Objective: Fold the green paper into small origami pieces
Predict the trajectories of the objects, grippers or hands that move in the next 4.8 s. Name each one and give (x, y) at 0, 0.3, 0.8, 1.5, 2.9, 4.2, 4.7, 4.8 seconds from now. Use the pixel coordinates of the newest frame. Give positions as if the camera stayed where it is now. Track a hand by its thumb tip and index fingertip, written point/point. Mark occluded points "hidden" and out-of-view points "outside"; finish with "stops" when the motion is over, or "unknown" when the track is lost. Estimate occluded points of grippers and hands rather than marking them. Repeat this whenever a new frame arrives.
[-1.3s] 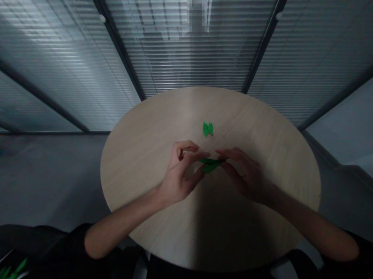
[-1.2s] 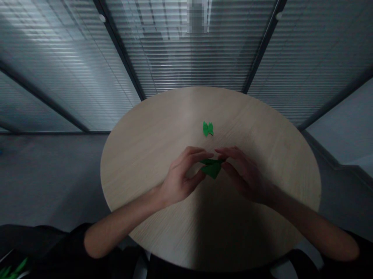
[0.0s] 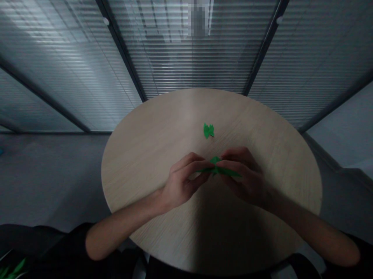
folded green origami paper: (216, 167) (215, 163) (216, 164) (217, 164) (221, 160) (225, 162) stops
left hand: (210, 173)/(214, 168) (206, 169)/(211, 162) (211, 175)/(212, 171) (208, 174)/(208, 174) (208, 170)/(206, 168) (215, 172)/(220, 165) stops
right hand: (221, 174)/(215, 167) (225, 170)/(218, 169) (221, 170)/(219, 169) (220, 167)/(222, 168) (226, 165)/(229, 166) stops

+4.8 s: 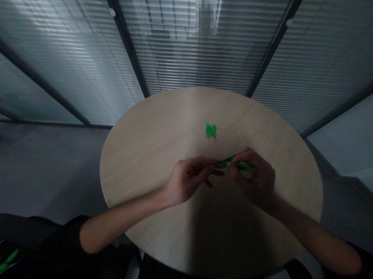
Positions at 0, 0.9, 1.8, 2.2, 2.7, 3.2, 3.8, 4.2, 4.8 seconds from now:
folded green origami paper: (228, 162) (229, 163) (231, 164) (230, 165) (227, 164) (227, 164) (227, 164) (224, 165) (215, 165)
left hand: (215, 169)/(222, 164) (216, 171)/(223, 164) (216, 172)/(224, 165) (219, 175)/(224, 167) (217, 172)/(221, 166) (218, 175)/(223, 167) (218, 172)/(224, 165) (219, 174)/(221, 166) (213, 170)/(212, 163)
right hand: (229, 163)/(234, 167) (226, 165)/(230, 167) (225, 164)/(232, 166) (225, 166)/(233, 169) (227, 165)/(231, 168) (227, 165)/(232, 169) (228, 165)/(232, 167) (224, 166)/(230, 166) (219, 174)/(223, 170)

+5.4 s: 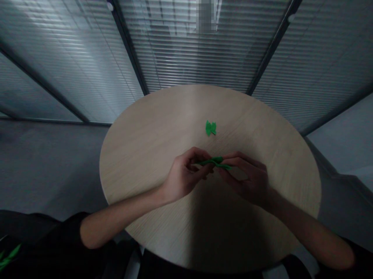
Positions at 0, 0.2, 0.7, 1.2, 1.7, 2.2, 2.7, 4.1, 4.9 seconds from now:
folded green origami paper: (216, 162) (215, 162) (214, 163) (216, 161) (223, 159) (225, 157) (225, 157) (206, 167) (203, 172)
left hand: (213, 166)/(209, 162) (214, 167)/(210, 161) (213, 169)/(210, 161) (215, 167)/(209, 160) (213, 163)/(212, 157) (207, 158)/(211, 150) (208, 160)/(210, 153) (210, 170)/(212, 166) (214, 175)/(210, 170)
right hand: (219, 170)/(219, 168) (219, 170)/(219, 168) (218, 171)/(218, 169) (221, 168)/(221, 167) (225, 164)/(226, 164) (229, 160)/(231, 161) (228, 160)/(229, 161) (222, 167)/(221, 168) (218, 169)/(219, 170)

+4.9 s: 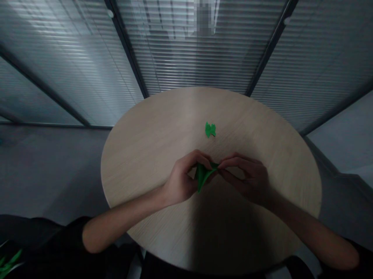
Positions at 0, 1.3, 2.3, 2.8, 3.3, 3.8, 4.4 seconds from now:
folded green origami paper: (204, 174) (198, 168) (198, 170) (199, 171) stops
right hand: (218, 171)/(219, 171) (217, 172)/(219, 169) (218, 168)/(218, 169) (217, 173)/(216, 169) (217, 169)/(219, 172) (225, 162)/(219, 171) (217, 170)/(219, 174)

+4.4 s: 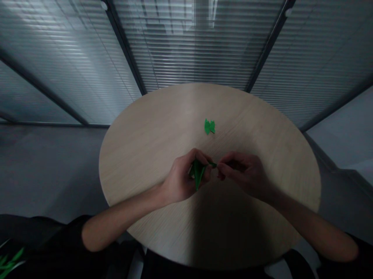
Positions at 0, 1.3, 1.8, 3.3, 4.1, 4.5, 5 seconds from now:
folded green origami paper: (199, 170) (203, 170) (204, 171) (209, 169) (214, 170) (215, 167) (215, 159)
left hand: (210, 170)/(207, 169) (213, 173)/(208, 165) (209, 173)/(210, 164) (206, 170)/(214, 158) (210, 172)/(218, 159) (211, 173)/(219, 155) (214, 179)/(207, 155)
right hand: (216, 166)/(218, 170) (216, 167)/(219, 169) (216, 165)/(212, 165) (216, 168)/(214, 172) (219, 168)/(215, 169) (218, 166)/(215, 166) (222, 160)/(220, 158)

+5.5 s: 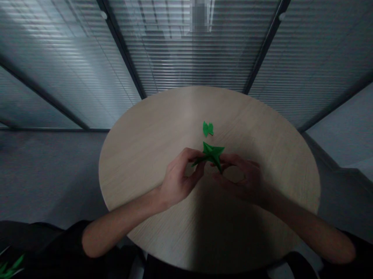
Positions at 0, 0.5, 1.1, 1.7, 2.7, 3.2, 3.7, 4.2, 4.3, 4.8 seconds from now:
folded green origami paper: (212, 155) (214, 161) (213, 163) (215, 167) (220, 168) (220, 164) stops
left hand: (202, 165)/(204, 159) (201, 162)/(201, 160) (213, 176)/(210, 169) (206, 173)/(209, 169) (209, 176)/(207, 164) (213, 173)/(206, 157) (209, 169)/(208, 162) (207, 172)/(208, 161) (207, 171)/(207, 163) (205, 171)/(204, 166)
right hand: (214, 174)/(216, 161) (225, 165)/(221, 149) (217, 173)/(220, 162) (219, 172)/(217, 165) (216, 180)/(217, 163) (219, 171)/(221, 161) (218, 173)/(218, 163) stops

